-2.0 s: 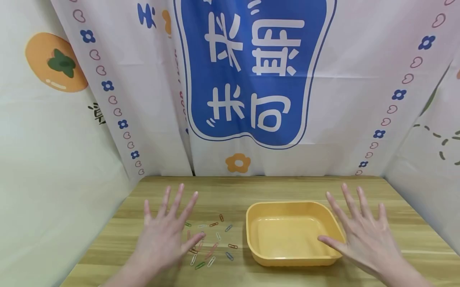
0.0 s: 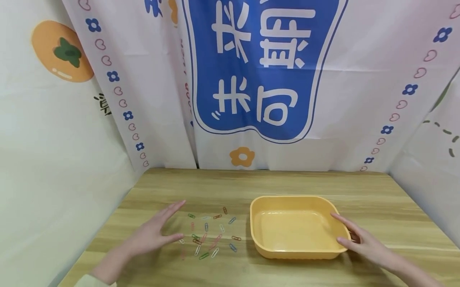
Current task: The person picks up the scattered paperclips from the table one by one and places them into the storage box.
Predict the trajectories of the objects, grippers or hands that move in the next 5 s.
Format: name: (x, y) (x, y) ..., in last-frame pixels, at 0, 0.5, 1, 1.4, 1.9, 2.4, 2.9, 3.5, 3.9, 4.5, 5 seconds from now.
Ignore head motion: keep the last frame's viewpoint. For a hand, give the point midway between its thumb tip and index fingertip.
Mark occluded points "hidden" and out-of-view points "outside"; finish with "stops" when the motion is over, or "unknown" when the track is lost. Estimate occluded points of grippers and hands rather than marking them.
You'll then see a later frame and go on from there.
green paperclip: (191, 215) (191, 215) (191, 215) (191, 215) (193, 215) (195, 214) (194, 212) (220, 202) (237, 194) (275, 186) (297, 210)
left hand: (178, 217) (178, 215) (187, 213) (187, 214) (187, 215) (188, 213) (189, 210) (212, 202) (229, 193) (267, 186) (287, 208)

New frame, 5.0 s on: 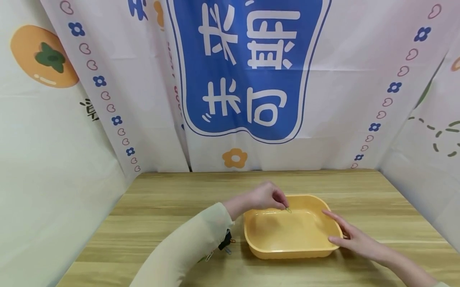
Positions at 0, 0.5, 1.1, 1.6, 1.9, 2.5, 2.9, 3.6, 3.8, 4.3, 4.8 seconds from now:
green paperclip: (289, 210) (285, 221) stops
red paperclip: (219, 212) (219, 212) (219, 212) (219, 212) (219, 212) (219, 213) (219, 213) (221, 207) (227, 204) (232, 202) (249, 203)
left hand: (279, 208) (273, 205) (227, 210) (213, 209) (214, 210) (212, 212) (212, 213) (215, 206) (219, 202) (223, 202) (239, 202)

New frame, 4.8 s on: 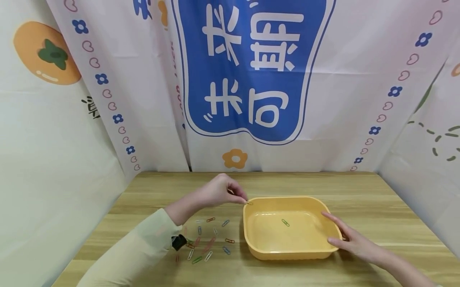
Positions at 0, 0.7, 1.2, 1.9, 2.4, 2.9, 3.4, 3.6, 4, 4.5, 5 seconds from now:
red paperclip: (249, 203) (281, 208) (288, 218) (285, 227) stops
white paperclip: hidden hidden hidden hidden (201, 220) (201, 220) (201, 220) (200, 219) (200, 219) (202, 218) (208, 209)
left hand: (240, 203) (271, 207) (278, 216) (245, 204) (205, 213) (192, 220) (192, 219) (192, 219) (192, 219) (192, 218) (199, 210)

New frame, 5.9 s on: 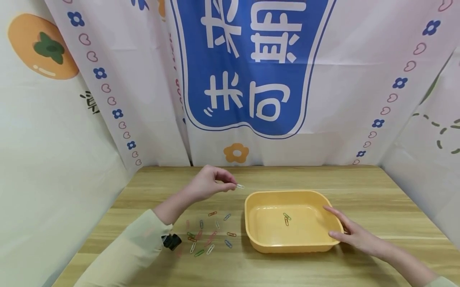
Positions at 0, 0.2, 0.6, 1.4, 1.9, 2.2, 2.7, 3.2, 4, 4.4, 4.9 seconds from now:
white paperclip: (240, 187) (248, 184) (263, 189) (284, 211) (280, 222) stops
left hand: (230, 186) (237, 184) (254, 189) (275, 209) (271, 205) (255, 199) (222, 200) (206, 210) (206, 212) (205, 214) (202, 209)

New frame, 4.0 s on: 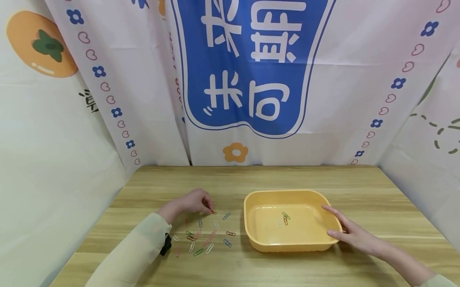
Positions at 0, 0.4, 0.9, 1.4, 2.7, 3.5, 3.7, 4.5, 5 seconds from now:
red paperclip: (213, 213) (213, 213) (210, 209) (221, 196) (275, 193) (296, 210) (297, 211) (291, 223) (291, 223)
left hand: (206, 212) (204, 213) (202, 208) (214, 197) (267, 192) (289, 208) (289, 209) (253, 195) (226, 206)

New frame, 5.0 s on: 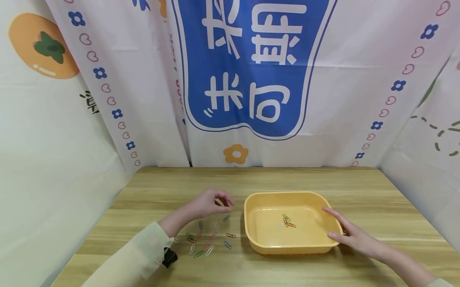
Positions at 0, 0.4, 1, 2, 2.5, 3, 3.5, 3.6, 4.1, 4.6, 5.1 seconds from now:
blue paperclip: (226, 218) (226, 218) (228, 218) (227, 218) (224, 210) (229, 199) (244, 197) (248, 196) (271, 190) (288, 196) (297, 208)
left hand: (226, 208) (221, 216) (221, 218) (218, 217) (216, 210) (220, 199) (234, 196) (237, 194) (260, 190) (278, 196) (288, 206)

